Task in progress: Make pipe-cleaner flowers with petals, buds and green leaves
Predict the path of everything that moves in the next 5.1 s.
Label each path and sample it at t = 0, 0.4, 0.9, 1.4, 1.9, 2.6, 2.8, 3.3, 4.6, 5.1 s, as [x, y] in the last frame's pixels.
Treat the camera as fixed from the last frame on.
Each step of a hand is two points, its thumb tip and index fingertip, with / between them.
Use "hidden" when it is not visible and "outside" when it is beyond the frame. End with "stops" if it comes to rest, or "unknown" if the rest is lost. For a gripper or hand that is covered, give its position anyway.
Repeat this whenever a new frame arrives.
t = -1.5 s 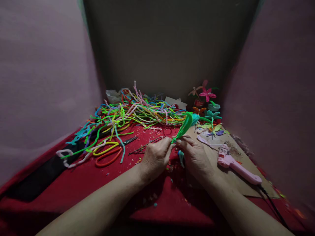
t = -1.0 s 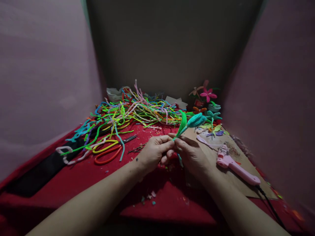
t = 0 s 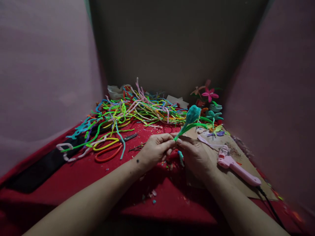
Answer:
left hand: [177, 141]/[177, 147] [178, 141]/[177, 148] [173, 144]/[173, 147] [171, 142]/[173, 146] [171, 142]/[170, 149] [177, 141]/[171, 149] [176, 140]/[173, 147] [178, 145]/[174, 149] [177, 142]/[176, 149] [176, 145]/[175, 145]
right hand: [178, 141]/[172, 140] [178, 140]/[172, 136] [177, 140]/[173, 138] [179, 138]/[174, 143] [180, 140]/[185, 148] [179, 141]/[183, 148] [179, 141]/[180, 146] [178, 140]/[180, 141] [179, 143]/[176, 138] [178, 142]/[177, 143]

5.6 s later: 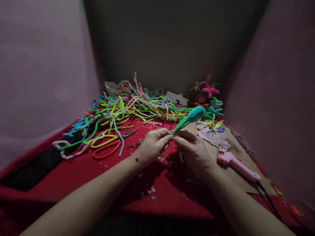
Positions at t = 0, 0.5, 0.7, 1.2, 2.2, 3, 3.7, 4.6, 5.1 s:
left hand: [174, 137]/[170, 145] [175, 138]/[175, 144] [176, 138]/[176, 145] [172, 142]/[170, 141] [174, 137]/[172, 145] [175, 137]/[177, 147] [173, 137]/[172, 145] [176, 139]/[179, 149] [169, 141]/[171, 145]

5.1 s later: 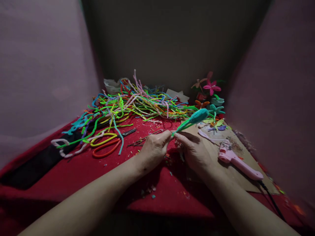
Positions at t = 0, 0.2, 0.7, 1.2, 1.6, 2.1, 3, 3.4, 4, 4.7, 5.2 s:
left hand: [170, 139]/[171, 144] [174, 135]/[175, 142] [177, 135]/[175, 145] [174, 137]/[174, 146] [173, 140]/[171, 143] [174, 135]/[170, 144] [177, 142]/[172, 146] [170, 140]/[169, 142] [170, 138]/[170, 144] [176, 136]/[174, 145] [173, 138]/[175, 146]

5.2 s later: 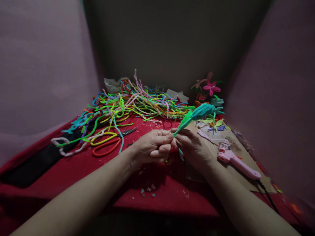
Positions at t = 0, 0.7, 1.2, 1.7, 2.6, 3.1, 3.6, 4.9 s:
left hand: [174, 137]/[175, 145] [177, 136]/[180, 147] [169, 142]/[173, 142] [175, 136]/[173, 144] [170, 127]/[170, 127] unknown
right hand: [176, 138]/[173, 133] [177, 136]/[172, 133] [175, 134]/[170, 133] [176, 135]/[172, 135] [180, 131]/[177, 132] [181, 130]/[180, 134] [181, 130]/[181, 136] [175, 135]/[169, 128]

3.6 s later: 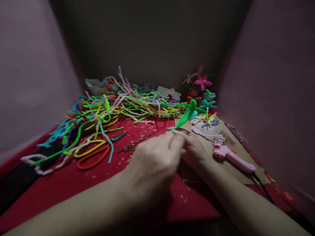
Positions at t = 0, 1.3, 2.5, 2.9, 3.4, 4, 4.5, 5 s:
teal pipe-cleaner flower bud with green leaf and stem: [184, 119] [178, 120] [177, 122] [177, 121] [177, 122] [176, 123] [177, 123] [174, 120]
left hand: [169, 153]/[170, 146] [165, 136]/[165, 140] [161, 139]/[160, 144] [164, 137]/[160, 143] [164, 139]/[161, 144] [162, 144]/[161, 148] [166, 141]/[163, 148] [164, 138]/[162, 144]
right hand: [172, 132]/[173, 138] [166, 139]/[159, 131] [166, 137]/[162, 141] [166, 139]/[162, 142] [166, 139]/[163, 140] [167, 138]/[165, 140] [166, 137]/[166, 141] [172, 130]/[165, 143]

